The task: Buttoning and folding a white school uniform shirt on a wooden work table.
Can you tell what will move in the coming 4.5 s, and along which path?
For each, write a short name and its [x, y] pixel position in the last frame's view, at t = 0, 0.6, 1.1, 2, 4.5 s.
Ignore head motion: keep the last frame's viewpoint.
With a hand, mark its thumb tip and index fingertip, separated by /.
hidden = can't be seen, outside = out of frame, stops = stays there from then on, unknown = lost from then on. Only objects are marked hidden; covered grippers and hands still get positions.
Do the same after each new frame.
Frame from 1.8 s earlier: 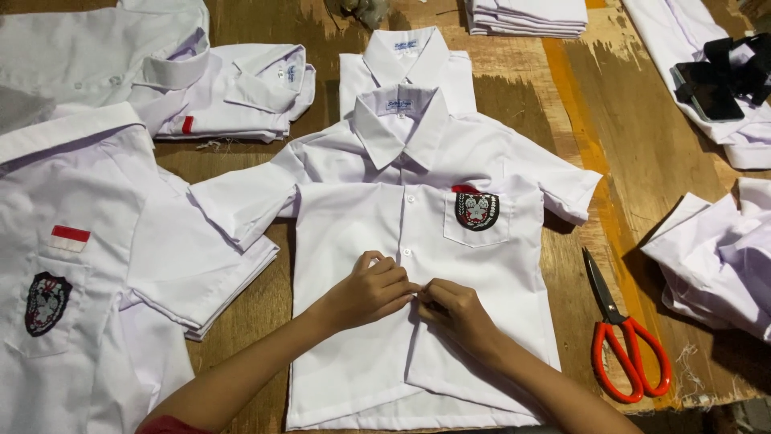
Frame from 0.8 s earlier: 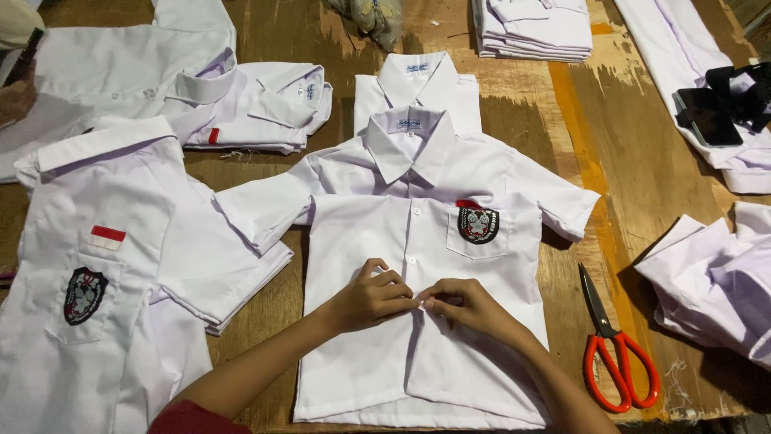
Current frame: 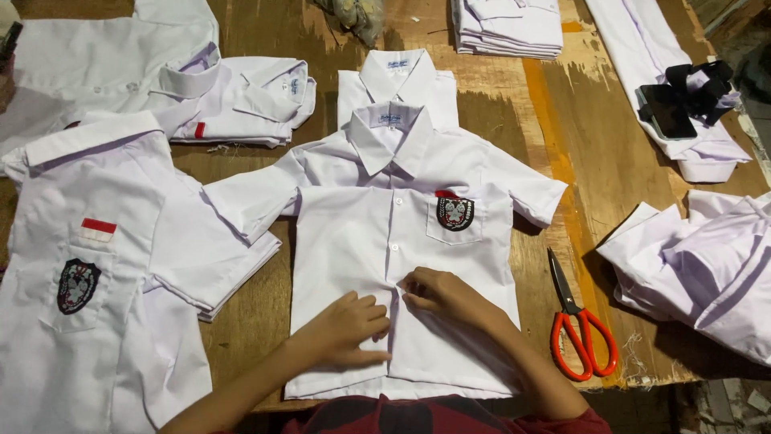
white short-sleeved school uniform shirt: [401, 251] [398, 251] [400, 262] [397, 288] [422, 145]
left hand: [394, 359]/[375, 338] [378, 370]/[369, 370] [351, 394]/[355, 402] [295, 409]/[273, 404] [222, 151]/[216, 120]
right hand: [405, 297]/[405, 288] [415, 358]/[424, 335] [471, 344]/[476, 334] [513, 399]/[519, 381] [618, 195]/[627, 220]

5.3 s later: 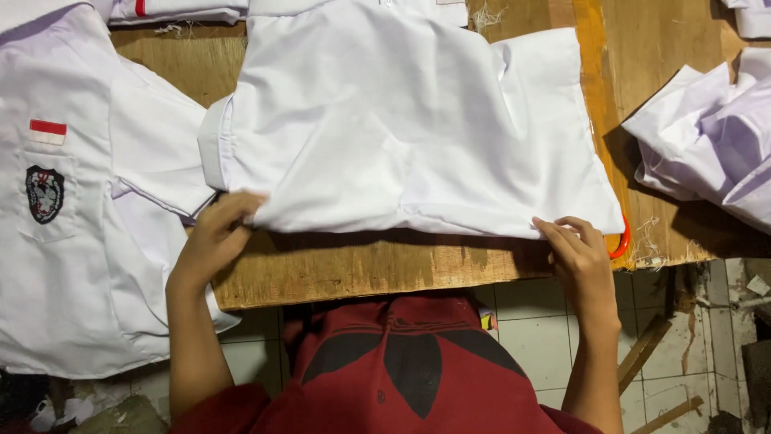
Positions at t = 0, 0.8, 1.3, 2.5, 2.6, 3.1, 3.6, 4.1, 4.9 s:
white short-sleeved school uniform shirt: [410, 133] [409, 154] [404, 153] [420, 188] [422, 189] [418, 186] [411, 186] [414, 165] [413, 167]
left hand: [254, 232]/[261, 225] [263, 297]/[281, 306] [271, 339]/[306, 352] [270, 300]/[244, 275] [262, 297]/[227, 269] [348, 222]/[358, 190] [265, 40]/[244, 57] [244, 6]/[241, 2] [293, 24]/outside
right hand: [554, 241]/[533, 223] [556, 244]/[539, 232] [568, 245]/[561, 233] [606, 269]/[622, 262] [613, 270]/[626, 258] [479, 212]/[476, 180] [583, 49]/[604, 91] [634, 38]/[633, 36] [598, 36]/[598, 33]

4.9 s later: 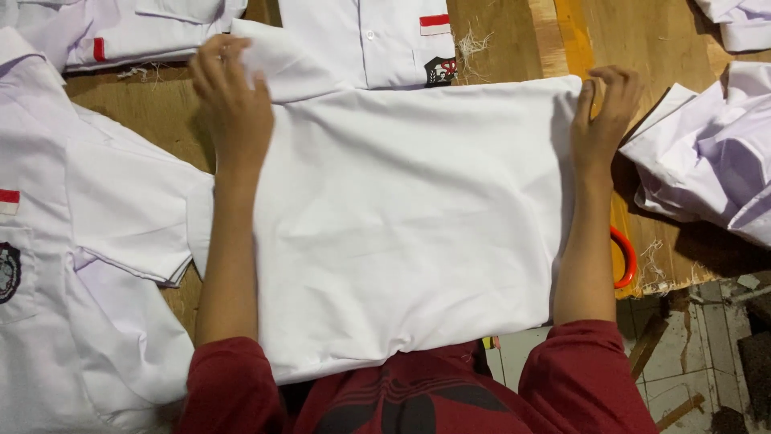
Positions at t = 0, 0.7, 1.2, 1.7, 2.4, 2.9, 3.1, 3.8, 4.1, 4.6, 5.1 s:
white short-sleeved school uniform shirt: [404, 219] [404, 232] [408, 230] [404, 230] [403, 231] [401, 231] [399, 231] [392, 233] stops
left hand: [266, 80]/[255, 52] [398, 186]/[378, 134] stops
right hand: [586, 79]/[585, 75] [436, 149]/[435, 125] [421, 133]/[427, 131] [419, 113]/[421, 100] [495, 70]/[501, 44] [465, 93]/[475, 84] [475, 83]/[482, 79] [560, 71]/[580, 86] [566, 57]/[587, 59] [487, 155]/[494, 144] [552, 82]/[566, 71]

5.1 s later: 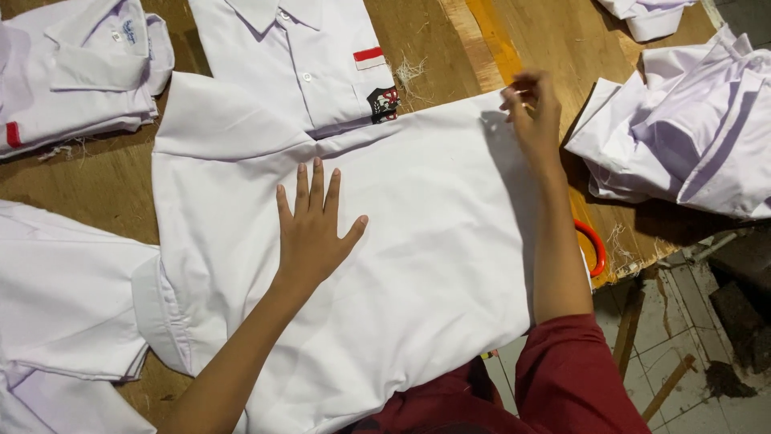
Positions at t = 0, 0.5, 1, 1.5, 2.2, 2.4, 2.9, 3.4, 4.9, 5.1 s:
white short-sleeved school uniform shirt: [371, 268] [374, 265] [371, 267] [374, 268] [378, 277] [372, 277] [376, 287] [383, 282] [385, 275] [385, 264]
left hand: [366, 217]/[336, 172] [366, 216]/[338, 172] [364, 218]/[337, 170] [367, 218]/[337, 173] [309, 280]/[314, 249] [252, 380]/[270, 363] outside/[248, 429] outside [247, 427]/[263, 432] [246, 428]/[263, 405]
right hand: [496, 97]/[506, 85] [448, 158]/[454, 154] [522, 86]/[529, 80] [463, 113]/[456, 107] [460, 140]/[453, 136] [486, 216]/[475, 212] [535, 306]/[521, 280] [545, 355]/[495, 345] [483, 270]/[477, 290] [592, 252]/[609, 249]

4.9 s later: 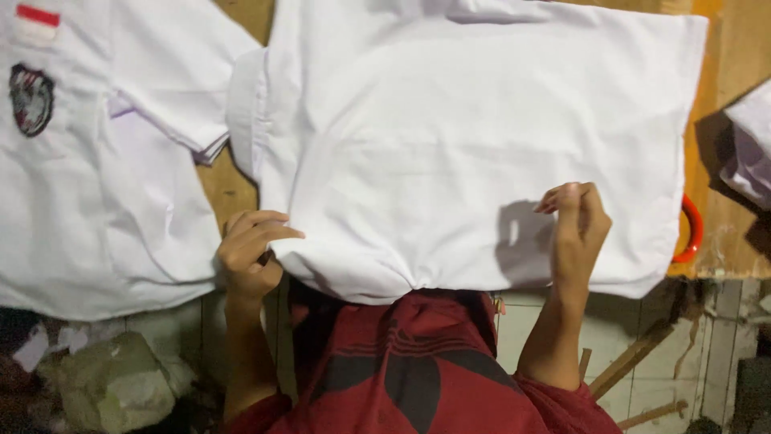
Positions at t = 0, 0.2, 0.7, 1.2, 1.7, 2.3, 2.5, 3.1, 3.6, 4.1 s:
white short-sleeved school uniform shirt: [464, 151] [464, 146] [463, 153] [458, 155] [472, 139] [470, 132] [466, 122] [473, 118] [471, 107] [448, 116]
left hand: [287, 232]/[300, 244] [286, 235]/[306, 223] [303, 211]/[309, 221] [296, 209]/[301, 225] [261, 211]/[245, 233] [268, 206]/[249, 232] [260, 201]/[243, 230] [274, 156]/[251, 192] [270, 152]/[265, 187] [272, 153]/[266, 188]
right hand: [571, 184]/[550, 206] [699, 216]/[726, 215] [447, 268]/[446, 249] [537, 233]/[528, 225] [641, 300]/[627, 252] [674, 312]/[657, 253] [679, 261]/[677, 253] [673, 189]/[680, 201] [646, 208]/[662, 187] [692, 221]/[711, 195]

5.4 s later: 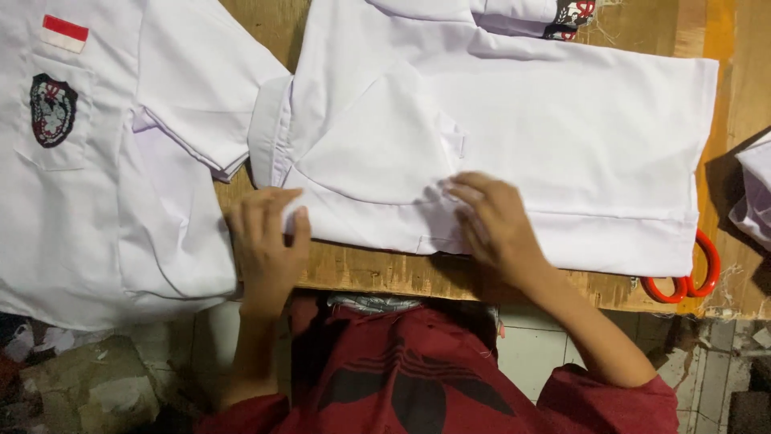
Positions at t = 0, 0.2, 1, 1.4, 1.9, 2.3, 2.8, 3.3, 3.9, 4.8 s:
white short-sleeved school uniform shirt: [482, 151] [483, 146] [497, 150] [482, 156] [468, 157] [494, 150] [519, 154] [507, 155] [502, 142] [475, 135]
left hand: [310, 208]/[309, 195] [375, 220]/[387, 185] [379, 219]/[387, 183] [253, 220]/[260, 208] [277, 212]/[272, 220] [280, 213]/[271, 219] [308, 186]/[315, 173] [393, 94]/[402, 62] [381, 84]/[378, 89] [327, 173]/[323, 182]
right hand: [454, 212]/[446, 188] [418, 255]/[409, 211] [621, 232]/[658, 194] [477, 204]/[458, 196] [427, 105]/[445, 89] [455, 120]/[445, 109] [467, 140]/[464, 134] [471, 127]/[479, 133] [454, 153]/[461, 138] [415, 216]/[411, 211]

